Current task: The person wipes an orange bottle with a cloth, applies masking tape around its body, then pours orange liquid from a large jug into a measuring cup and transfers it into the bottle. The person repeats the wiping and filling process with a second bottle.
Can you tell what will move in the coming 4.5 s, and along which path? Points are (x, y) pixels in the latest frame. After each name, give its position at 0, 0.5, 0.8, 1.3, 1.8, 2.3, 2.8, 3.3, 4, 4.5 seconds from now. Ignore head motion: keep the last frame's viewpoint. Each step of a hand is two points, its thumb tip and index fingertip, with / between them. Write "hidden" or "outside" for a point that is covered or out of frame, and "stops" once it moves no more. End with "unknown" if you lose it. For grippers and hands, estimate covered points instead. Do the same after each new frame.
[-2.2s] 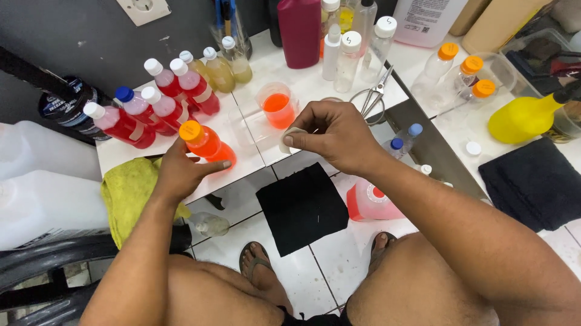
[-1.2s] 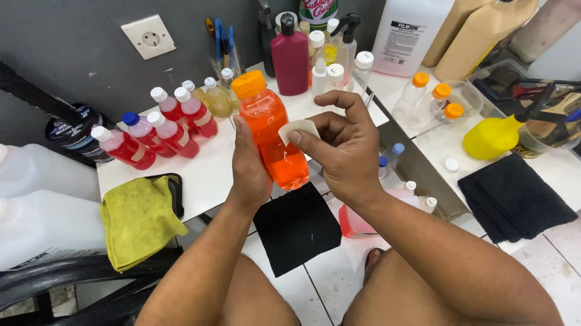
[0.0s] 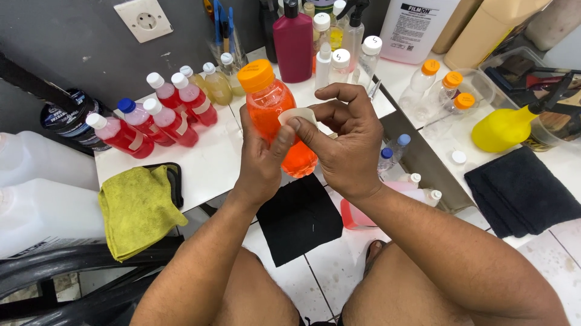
orange-capped bottle of orange liquid: (277, 122) (278, 122) (277, 122) (278, 123) (278, 124) (279, 128) (277, 128) (277, 134) stops
strip of masking tape: (297, 117) (297, 118) (296, 119) (295, 120) (291, 121) (290, 124) (288, 128) (283, 134) (277, 137) (274, 128)
left hand: (289, 128)/(279, 96) (288, 125)/(280, 99) (288, 128)/(280, 101) (281, 123)/(281, 100) (275, 123)/(281, 100) (274, 129)/(278, 98) (275, 131)/(275, 98) (265, 135)/(269, 96) (259, 145)/(278, 111) (245, 132)/(271, 105)
right hand: (291, 120)/(318, 97) (295, 122)/(318, 100) (295, 121)/(319, 102) (293, 123)/(315, 103) (295, 115)/(302, 111) (298, 111)/(301, 111) (296, 112)/(298, 115) (299, 114)/(300, 116) (300, 108)/(295, 106) (281, 126)/(287, 106)

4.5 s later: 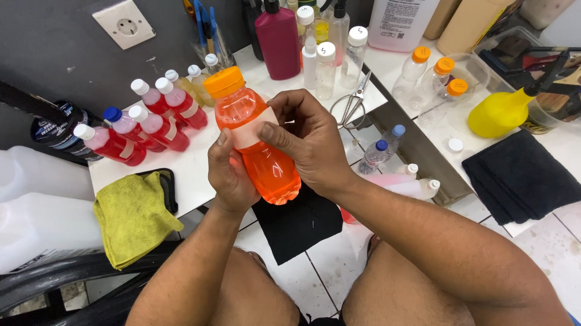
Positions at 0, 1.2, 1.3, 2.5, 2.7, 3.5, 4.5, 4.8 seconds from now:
orange-capped bottle of orange liquid: (256, 139) (256, 136) (256, 136) (261, 138) (262, 140) (259, 139) (294, 151) (301, 153)
strip of masking tape: (254, 129) (252, 127) (253, 127) (260, 134) (262, 137) (258, 132) (301, 151) (310, 158)
left hand: (225, 135)/(251, 105) (252, 131)/(261, 103) (250, 131)/(261, 101) (248, 152)/(272, 111) (240, 130)/(264, 103) (232, 127)/(263, 101) (296, 145)/(302, 116) (305, 153)/(314, 123)
right hand: (258, 127)/(265, 107) (271, 108)/(265, 108) (272, 109)/(266, 108) (292, 95)/(267, 107) (272, 106)/(265, 106) (269, 103)/(260, 102) (329, 74)/(270, 90) (341, 76)/(275, 108)

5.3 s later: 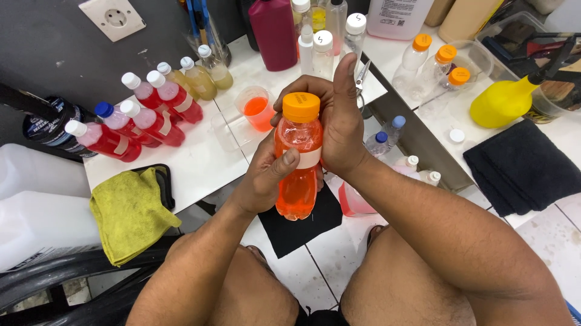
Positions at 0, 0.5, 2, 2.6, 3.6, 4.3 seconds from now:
orange-capped bottle of orange liquid: (299, 157) (297, 155) (150, 141) (172, 142) (176, 140) (181, 126)
strip of masking tape: (304, 158) (300, 154) (155, 140) (178, 140) (180, 140) (184, 126)
left hand: (299, 153)/(316, 136) (281, 136)/(314, 129) (189, 139)/(150, 120) (200, 136)/(160, 126) (188, 144)/(167, 136) (206, 143)/(183, 141)
right hand: (353, 62)/(284, 106) (351, 58)/(285, 101) (283, 122)/(272, 100) (280, 122)/(271, 104) (282, 127)/(276, 118) (275, 132)/(271, 123)

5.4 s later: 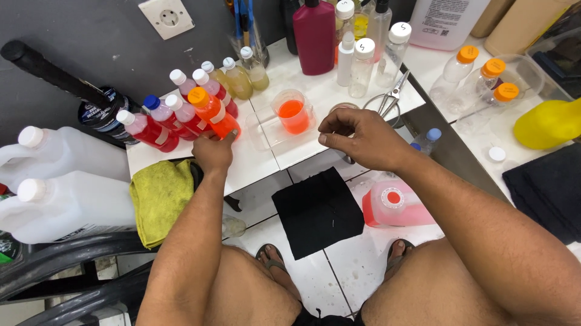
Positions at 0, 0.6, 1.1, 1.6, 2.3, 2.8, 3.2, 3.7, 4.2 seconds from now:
orange bottle cap: (507, 91) (507, 91) (507, 91) (507, 91) (507, 91) (507, 91) (507, 91) (507, 91) (506, 104)
left hand: (235, 130)/(214, 132) (230, 143)/(213, 141) (305, 154)/(303, 159) (338, 160)/(333, 161) (322, 153)/(316, 159) (318, 150)/(316, 147) (350, 149)/(345, 153) (404, 158)/(398, 150) (406, 152)/(397, 147)
right hand: (318, 142)/(318, 134) (339, 132)/(336, 128) (389, 132)/(387, 133) (409, 156)/(408, 155) (411, 178)/(408, 180) (385, 134)/(384, 133) (409, 147)/(406, 148) (489, 116)/(496, 91) (494, 111)/(498, 95)

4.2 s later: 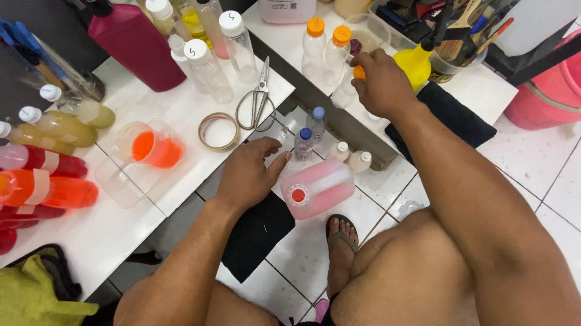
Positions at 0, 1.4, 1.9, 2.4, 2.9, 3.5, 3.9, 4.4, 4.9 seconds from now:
empty clear plastic bottle: (350, 88) outside outside outside (22, 296) (6, 281) (47, 237) (78, 247) outside
orange bottle cap: (360, 72) outside outside outside outside outside outside (30, 199) outside
yellow-green cloth: (32, 295) outside (115, 240) (161, 269) (133, 251) (144, 271) (142, 255) (172, 259) (139, 273)
left hand: (288, 154)/(281, 147) outside outside outside outside/(23, 222) outside outside outside/(54, 173) outside
right hand: (354, 81)/(353, 63) outside (13, 210)/(20, 223) (84, 287)/(112, 290) outside/(20, 238) (69, 261)/(89, 232) (36, 280)/(86, 216) (52, 225)/(104, 170) (54, 264)/(114, 264)

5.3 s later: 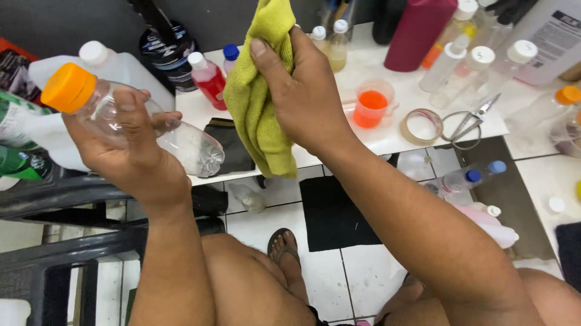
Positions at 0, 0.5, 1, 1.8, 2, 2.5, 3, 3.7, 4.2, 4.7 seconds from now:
empty clear plastic bottle: (141, 122) (157, 122) (278, 132) (334, 171) (340, 166) (338, 158) (335, 119) (334, 96) (335, 80) (323, 96)
orange bottle cap: (69, 88) (108, 75) (293, 96) (377, 136) (382, 136) (397, 117) (380, 142) (385, 140) stops
yellow-green cloth: (261, 91) (220, 140) (215, 142) stops
clear plastic measuring cup: (372, 103) (372, 103) (372, 103) (372, 103) (372, 103) (372, 103) (372, 103) (372, 103) (375, 98) (391, 86)
left hand: (121, 93)/(67, 80) (146, 87)/(131, 81) (311, 128)/(290, 100) (366, 179)/(369, 159) (362, 177)/(379, 156) (364, 147)/(363, 129) (349, 117)/(337, 82) (356, 95)/(330, 66) (356, 83)/(330, 53) (342, 111)/(327, 73)
right hand: (254, 42)/(250, 44) (219, 143)/(238, 119) (326, 72)/(312, 95) (369, 133)/(373, 133) (389, 142)/(375, 121) (402, 135)/(392, 108) (381, 153)/(384, 140) (386, 94)/(387, 106) (394, 85)/(390, 101) (409, 64)/(421, 80)

